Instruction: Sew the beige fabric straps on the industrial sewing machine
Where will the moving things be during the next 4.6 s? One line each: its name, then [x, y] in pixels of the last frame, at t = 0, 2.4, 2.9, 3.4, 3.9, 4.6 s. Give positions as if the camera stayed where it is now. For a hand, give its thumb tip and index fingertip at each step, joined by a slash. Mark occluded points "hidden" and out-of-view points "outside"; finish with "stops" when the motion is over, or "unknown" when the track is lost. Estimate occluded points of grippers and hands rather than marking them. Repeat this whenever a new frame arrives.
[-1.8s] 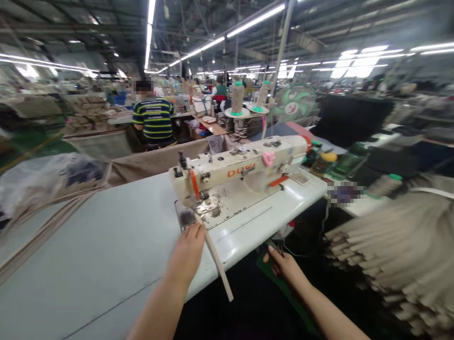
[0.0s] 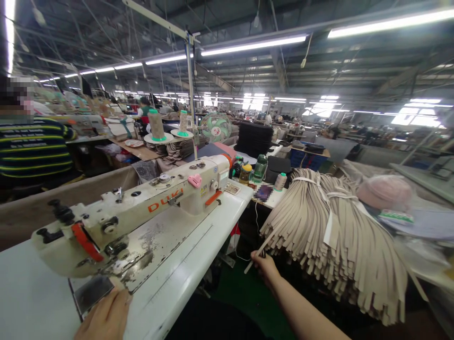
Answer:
beige fabric strap: [273, 234] hidden hidden [110, 334] [95, 325] [101, 316]
small dark thread snips: hidden hidden hidden [169, 314] [155, 307] [156, 307]

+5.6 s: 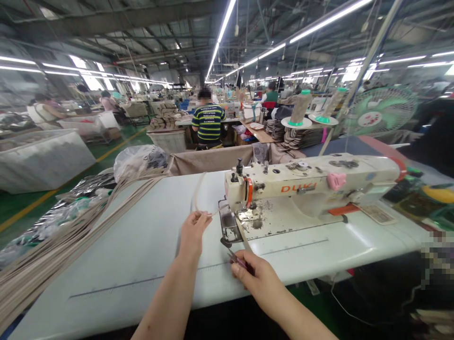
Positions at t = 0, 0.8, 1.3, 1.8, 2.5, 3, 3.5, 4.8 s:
beige fabric strap: [196, 195] [176, 213] [171, 216] [179, 222] hidden hidden hidden hidden
beige fabric strap: [246, 243] [230, 235] [230, 235] [237, 226] [231, 216] [231, 216] [232, 217] [233, 225]
small dark thread snips: [238, 261] [212, 248] [223, 246] hidden hidden hidden hidden [248, 253]
left hand: [207, 210]/[206, 213] [188, 247]/[187, 244] [179, 257]/[181, 255] [171, 267]/[175, 265] unknown
right hand: [231, 262]/[234, 268] [208, 240]/[206, 252] [214, 249]/[222, 254] [253, 257]/[243, 237] [250, 250]/[242, 233] [251, 249]/[242, 233] [250, 250]/[242, 234] [251, 256]/[243, 236]

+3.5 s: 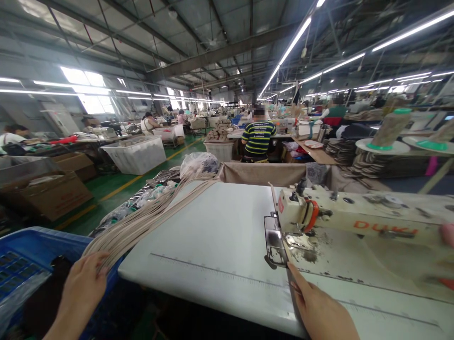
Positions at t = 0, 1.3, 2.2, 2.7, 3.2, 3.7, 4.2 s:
beige fabric strap: [283, 238] [287, 247] [290, 252] [290, 243] [286, 233] hidden hidden
small dark thread snips: hidden [297, 287] [326, 291] stops
left hand: [106, 258]/[111, 252] [292, 280]/[291, 258] [301, 295]/[291, 254] [303, 296]/[291, 256] [295, 275]/[289, 249] [290, 267]/[287, 245] [276, 233]/[283, 232]
right hand: [298, 286]/[288, 262] [300, 292]/[292, 265] [326, 289]/[317, 274] [327, 292]/[317, 276] stops

